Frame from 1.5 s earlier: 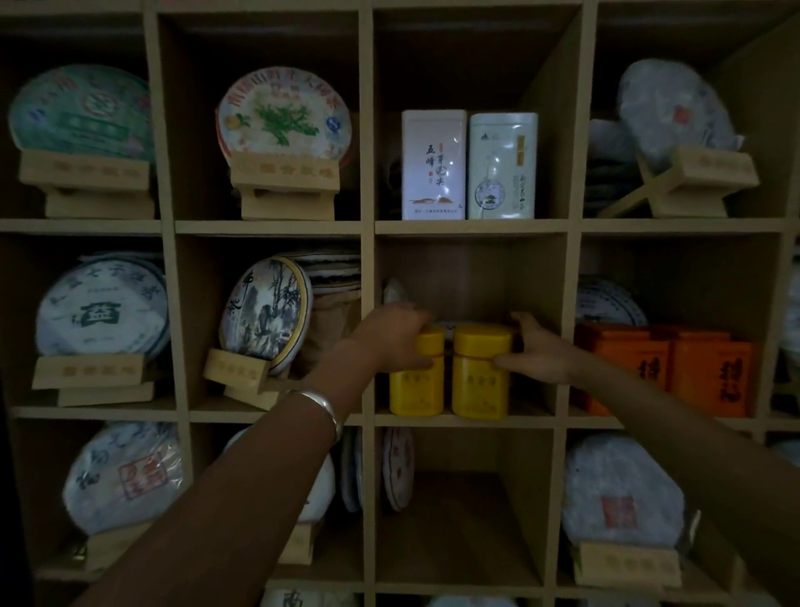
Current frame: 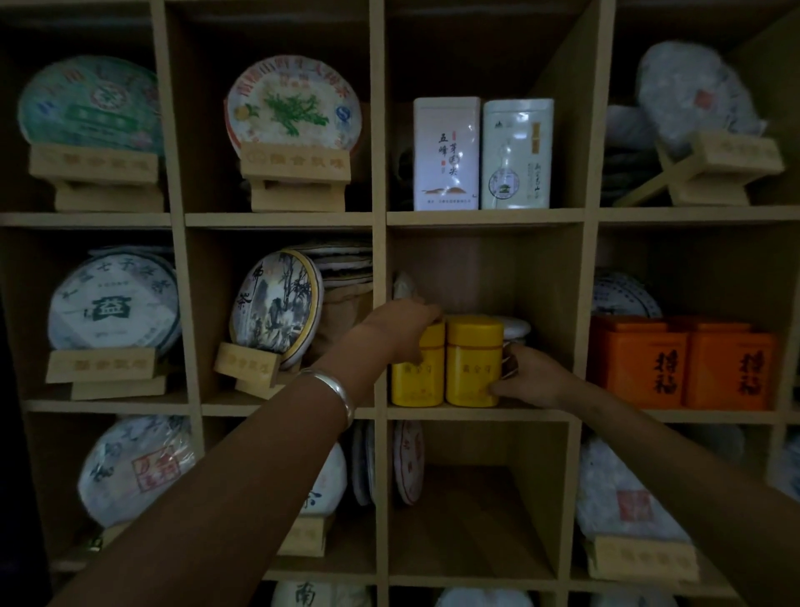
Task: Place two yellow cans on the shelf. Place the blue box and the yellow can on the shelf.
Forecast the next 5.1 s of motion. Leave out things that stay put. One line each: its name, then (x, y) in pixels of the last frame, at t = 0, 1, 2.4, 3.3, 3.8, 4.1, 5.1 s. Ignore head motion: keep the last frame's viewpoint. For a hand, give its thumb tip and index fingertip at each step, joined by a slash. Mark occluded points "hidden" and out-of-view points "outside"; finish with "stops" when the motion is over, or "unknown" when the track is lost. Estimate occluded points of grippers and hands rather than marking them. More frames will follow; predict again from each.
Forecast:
left hand: (420, 356)/(437, 311) (772, 490)/(771, 436) unknown
right hand: (482, 388)/(485, 352) outside unknown

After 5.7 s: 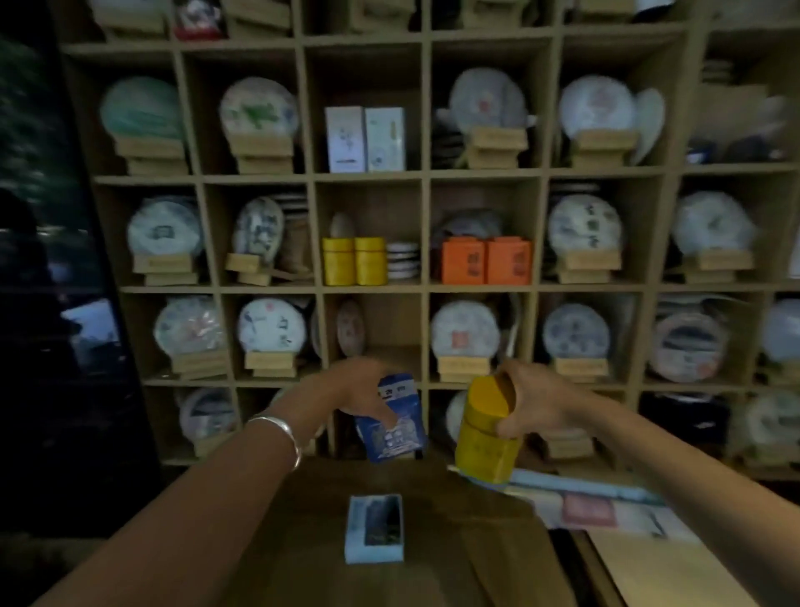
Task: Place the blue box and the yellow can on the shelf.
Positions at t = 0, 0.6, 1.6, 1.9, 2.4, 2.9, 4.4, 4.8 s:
yellow tea can: (489, 429) (408, 284) (400, 261) stops
small blue tin box: (391, 419) (336, 303) (364, 214) (369, 218) stops
left hand: (397, 425)/(394, 388) (340, 295)/(338, 268) (361, 206)/(362, 183) (369, 210)/(370, 192) (372, 208)/(371, 191) (376, 210)/(377, 196) (377, 210)/(379, 197) (376, 203)/(380, 190)
right hand: (490, 432)/(492, 385) (407, 276)/(410, 266) (385, 251)/(400, 237) (380, 250)/(400, 242) (398, 261)/(396, 232) stops

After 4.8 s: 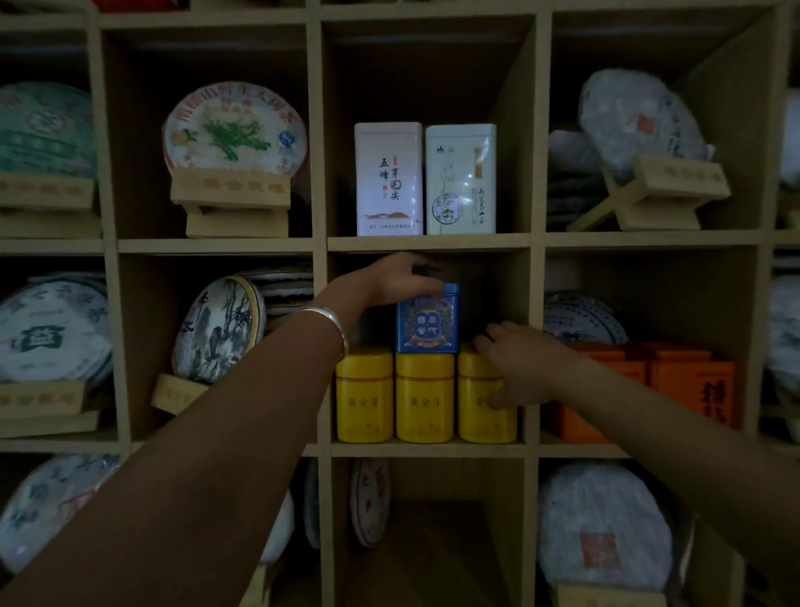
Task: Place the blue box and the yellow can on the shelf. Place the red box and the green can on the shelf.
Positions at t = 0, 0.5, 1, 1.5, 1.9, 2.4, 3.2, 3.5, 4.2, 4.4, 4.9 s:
left hand: (440, 289)/(440, 266) (407, 303)/(407, 264) (439, 497)/(425, 425) (440, 494)/(415, 421) (451, 497)/(437, 427) (609, 603)/(611, 530) unknown
right hand: (478, 400)/(469, 339) (486, 393)/(487, 325) (527, 551)/(503, 469) (509, 523)/(492, 454) (515, 540)/(504, 466) outside/(740, 597) unknown

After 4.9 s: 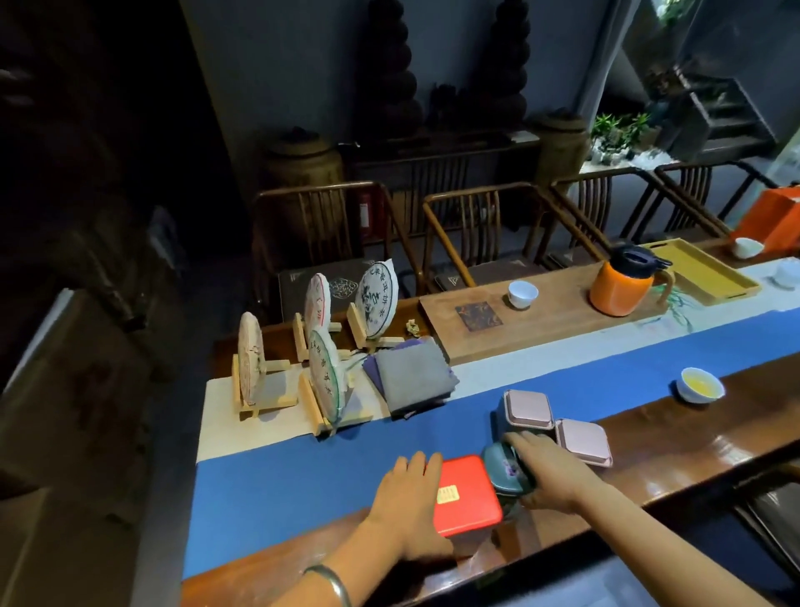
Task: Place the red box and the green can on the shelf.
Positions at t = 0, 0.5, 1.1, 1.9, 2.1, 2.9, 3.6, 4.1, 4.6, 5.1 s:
red tin box: (460, 504) (441, 508) outside hidden hidden hidden hidden hidden hidden hidden
dark green tea can: (505, 474) (497, 482) (258, 546) hidden hidden hidden hidden hidden hidden hidden
left hand: (472, 545)/(439, 462) (438, 530)/(422, 464) outside unknown
right hand: (519, 496)/(501, 428) (513, 491)/(497, 447) (242, 603)/(160, 506) unknown

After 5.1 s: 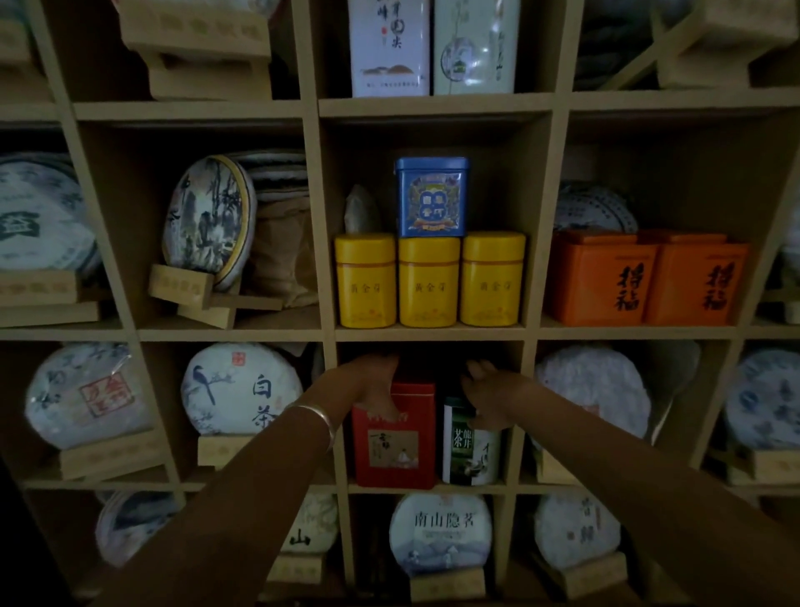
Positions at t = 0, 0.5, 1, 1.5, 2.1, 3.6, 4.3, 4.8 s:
red tin box: (395, 436) (397, 438) (396, 435) (398, 433) (398, 433) (396, 432) (375, 427) (375, 427)
dark green tea can: (471, 436) (471, 439) (469, 439) (466, 438) (465, 439) (466, 439) (468, 444) (458, 445)
left hand: (404, 418)/(409, 354) (403, 414)/(417, 358) (405, 413)/(412, 357) (410, 416)/(407, 359) (409, 417)/(406, 361) (408, 416)/(407, 361) (464, 447)/(464, 405) outside
right hand: (466, 417)/(458, 366) (468, 422)/(455, 374) (464, 427)/(459, 374) (448, 434)/(467, 396) (448, 433)/(468, 397) (451, 432)/(464, 392) (481, 442)/(486, 411) outside

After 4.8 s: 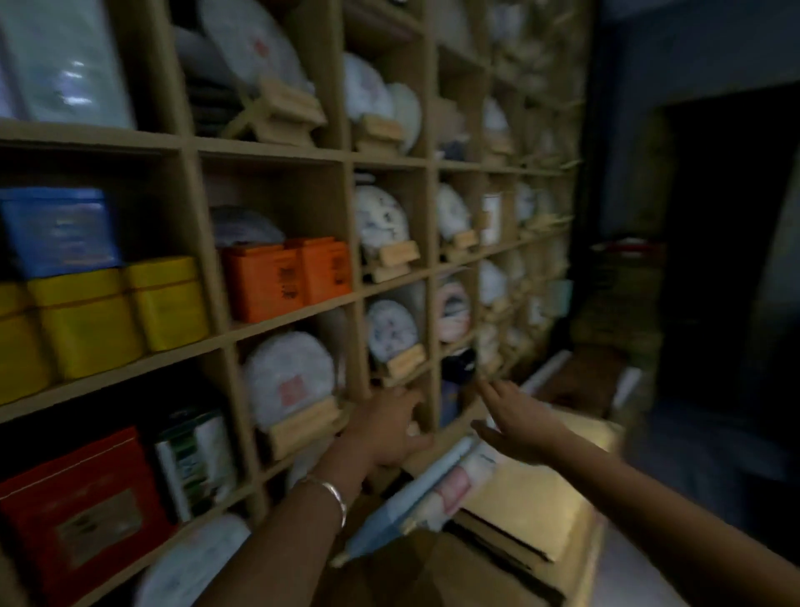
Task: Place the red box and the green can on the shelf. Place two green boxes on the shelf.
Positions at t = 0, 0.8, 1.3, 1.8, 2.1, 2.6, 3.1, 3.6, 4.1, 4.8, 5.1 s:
green box with pink lid: hidden hidden outside outside outside outside outside outside outside (545, 463) (456, 354)
green box with pink lid: hidden hidden hidden hidden hidden hidden outside outside outside (579, 419) (478, 336)
left hand: (438, 436)/(423, 412) outside unknown

